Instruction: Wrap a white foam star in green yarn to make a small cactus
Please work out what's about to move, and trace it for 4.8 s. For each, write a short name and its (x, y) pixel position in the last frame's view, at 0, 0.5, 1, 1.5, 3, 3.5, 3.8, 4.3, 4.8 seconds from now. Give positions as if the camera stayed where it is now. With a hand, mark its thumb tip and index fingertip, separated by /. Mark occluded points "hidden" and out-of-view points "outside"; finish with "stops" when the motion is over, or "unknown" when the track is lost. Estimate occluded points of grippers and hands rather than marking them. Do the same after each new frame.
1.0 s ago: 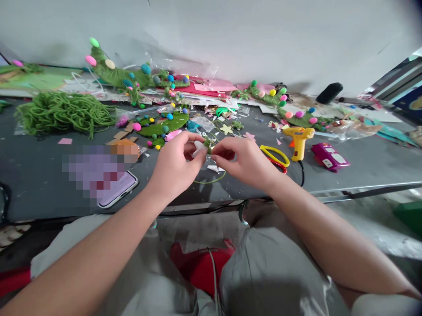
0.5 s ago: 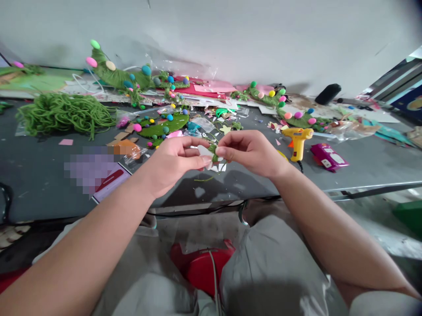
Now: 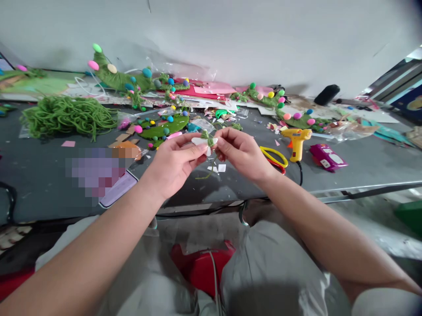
white foam star with green yarn: (206, 142) (204, 142) (202, 142) (208, 155) (209, 155) (202, 144) (200, 146) (208, 151) (200, 145)
left hand: (209, 147)/(203, 138) (209, 146)/(199, 138) (210, 147)/(203, 140) (212, 161)/(208, 151) (213, 159)/(208, 150) (210, 148)/(200, 141) (207, 150)/(199, 145) (213, 156)/(206, 147) (207, 149)/(201, 141)
right hand: (213, 141)/(215, 145) (213, 148)/(214, 149) (206, 154)/(212, 157) (218, 157)/(218, 158) (215, 154)/(217, 157) (210, 152)/(217, 162) (209, 159)/(209, 163) (215, 148)/(220, 153) (210, 160)/(210, 164)

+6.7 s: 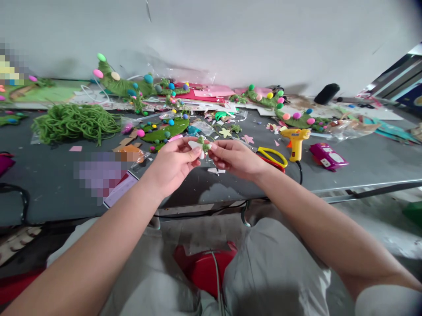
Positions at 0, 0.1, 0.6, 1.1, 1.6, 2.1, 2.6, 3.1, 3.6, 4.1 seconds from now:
white foam star with green yarn: (200, 146) (199, 144) (200, 148) (202, 153) (208, 153) (202, 145) (202, 149) (201, 153) stops
left hand: (204, 150)/(199, 141) (202, 148)/(196, 141) (203, 153)/(200, 145) (205, 160)/(203, 152) (213, 159)/(206, 148) (205, 147)/(197, 141) (207, 154)/(202, 148) (205, 159)/(201, 154) stops
right hand: (208, 146)/(215, 158) (206, 147)/(212, 157) (208, 159)/(208, 163) (208, 161)/(213, 163) (212, 149)/(214, 159) (206, 147)/(211, 154) (213, 159)/(212, 162) (215, 158)/(211, 160) (217, 153)/(214, 157) (218, 151)/(217, 156)

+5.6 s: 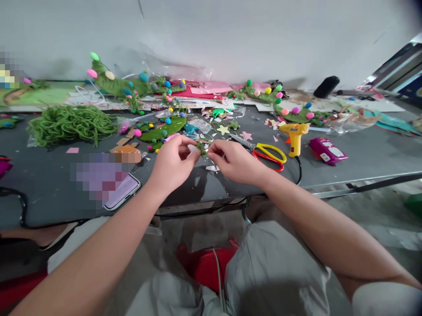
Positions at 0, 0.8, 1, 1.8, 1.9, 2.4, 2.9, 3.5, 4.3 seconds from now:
white foam star with green yarn: (197, 149) (196, 143) (197, 145) (199, 152) (199, 153) (201, 154) (206, 153) (202, 152) (196, 146)
yellow hot glue gun: (295, 134) (295, 134) (295, 134) (295, 134) (295, 134) (295, 134) (295, 134) (295, 134) (293, 126)
left hand: (202, 152)/(196, 148) (202, 145)/(193, 140) (202, 147)/(196, 142) (204, 158)/(199, 152) (205, 159)/(199, 152) (213, 165)/(202, 152) (213, 164)/(206, 152) (206, 158)/(205, 151) (202, 151)/(198, 144)
right hand: (211, 156)/(213, 160) (200, 152)/(205, 163) (203, 156)/(206, 167) (207, 158)/(207, 162) (207, 157)/(206, 161) (205, 156)/(209, 161) (215, 152)/(219, 161) (286, 149)/(309, 161) (271, 138)/(267, 139)

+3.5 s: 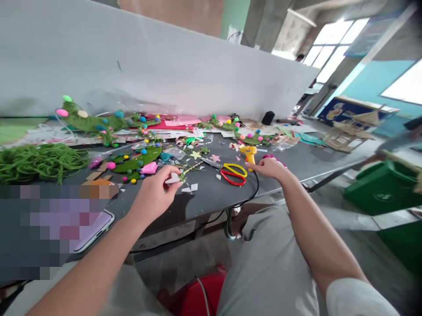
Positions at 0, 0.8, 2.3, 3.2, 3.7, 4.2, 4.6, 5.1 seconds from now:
white foam star with green yarn: (176, 177) (170, 173) (178, 180) (178, 179) (174, 175) (168, 172) (170, 173) (172, 175)
yellow hot glue gun: (249, 153) (239, 152) (225, 178) (225, 178) (225, 178) (239, 154) (233, 153) (236, 146)
left hand: (180, 182)/(178, 176) (175, 177)/(171, 171) (179, 182)/(178, 179) (178, 182)/(179, 177) (176, 178)/(173, 172) (173, 175)/(168, 171) (173, 176)/(169, 173) (175, 178)/(173, 175)
right hand: (244, 167)/(261, 173) (227, 161)/(227, 162) (214, 190)/(220, 196) (213, 191)/(221, 197) (213, 190)/(222, 195) (230, 159)/(231, 158) (226, 161)/(233, 163) (229, 151)/(235, 157)

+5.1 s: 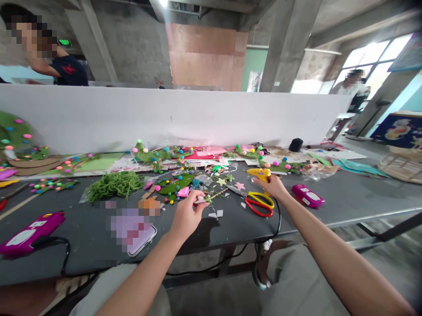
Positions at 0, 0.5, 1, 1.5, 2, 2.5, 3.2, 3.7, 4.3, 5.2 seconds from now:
white foam star with green yarn: (203, 199) (204, 199) (206, 200) (204, 197) (204, 196) (204, 196) (206, 198) (207, 200) (211, 207) (213, 220)
left hand: (205, 202)/(203, 199) (206, 203)/(205, 199) (210, 202)/(207, 199) (207, 202)/(203, 197) (207, 201)/(203, 195) (208, 202)/(204, 195) (209, 204)/(206, 197) (208, 205)/(207, 200) (214, 213)/(210, 207) (212, 220)/(214, 221)
right hand: (253, 179)/(260, 184) (261, 187)/(263, 187) (257, 198)/(266, 202) (215, 200)/(213, 197) (218, 199)/(214, 197) (214, 200)/(211, 200) (216, 200)/(214, 203) (218, 204)/(215, 206) (221, 208)/(219, 210) (224, 221)/(225, 222)

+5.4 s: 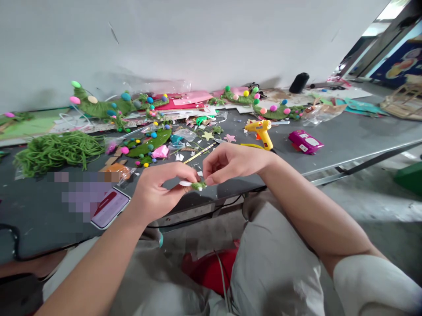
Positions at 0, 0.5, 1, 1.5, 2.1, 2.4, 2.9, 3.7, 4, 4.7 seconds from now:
white foam star with green yarn: (193, 185) (192, 186) (185, 176) (185, 178) (183, 172) (183, 172) (182, 173) (176, 160) (172, 159) (172, 158)
left hand: (193, 183)/(195, 186) (193, 184)/(194, 186) (192, 178)/(186, 175) (192, 177)/(187, 177) (192, 176)/(185, 171) (195, 176)/(184, 172) (195, 177)/(185, 173) (189, 168)/(177, 160) (190, 167)/(175, 157) (187, 167)/(174, 157)
right hand: (210, 185)/(212, 186) (207, 180)/(210, 186) (199, 179)/(201, 180) (192, 176)/(203, 181) (190, 176)/(199, 179) (189, 175)/(200, 178) (187, 172)/(198, 180) (196, 160)/(187, 156) (194, 170)/(180, 162) (192, 170)/(179, 162)

